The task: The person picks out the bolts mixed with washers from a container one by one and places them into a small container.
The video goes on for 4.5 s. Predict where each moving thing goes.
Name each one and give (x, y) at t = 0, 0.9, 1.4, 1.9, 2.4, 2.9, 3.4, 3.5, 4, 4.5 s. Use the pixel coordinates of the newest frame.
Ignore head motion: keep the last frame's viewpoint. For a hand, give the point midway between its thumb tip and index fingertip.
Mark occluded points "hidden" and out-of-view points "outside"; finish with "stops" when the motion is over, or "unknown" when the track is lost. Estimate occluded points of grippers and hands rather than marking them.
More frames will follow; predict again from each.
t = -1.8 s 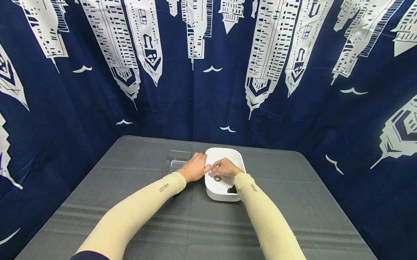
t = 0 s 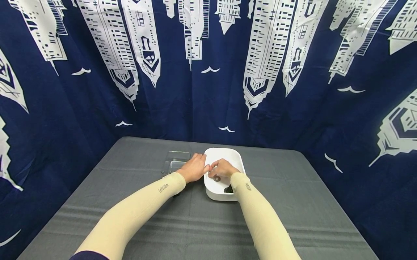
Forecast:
small silver bolt: hidden (211, 174) (213, 167) (211, 157) (204, 156) (196, 156) (188, 157) (187, 156) (185, 155) (182, 155)
left hand: (212, 161) (211, 161) (209, 159) (202, 156) (194, 155) (185, 155) (178, 155) (177, 156) (173, 156) (172, 157)
right hand: (214, 175) (216, 172) (218, 165) (216, 159) (209, 156) (200, 155) (193, 155) (192, 155) (189, 155) (187, 155)

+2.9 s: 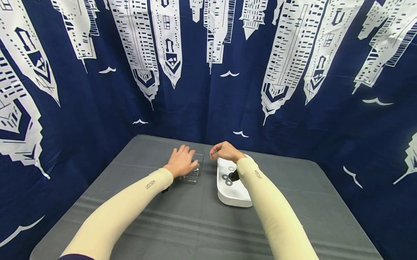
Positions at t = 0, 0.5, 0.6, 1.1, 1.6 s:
small silver bolt: (211, 158) (203, 159) (202, 158) (200, 157) (197, 156)
left hand: (200, 156) (193, 156) (192, 157) (188, 157) (187, 158)
right hand: (215, 158) (208, 157) (207, 157) (204, 157) (202, 156)

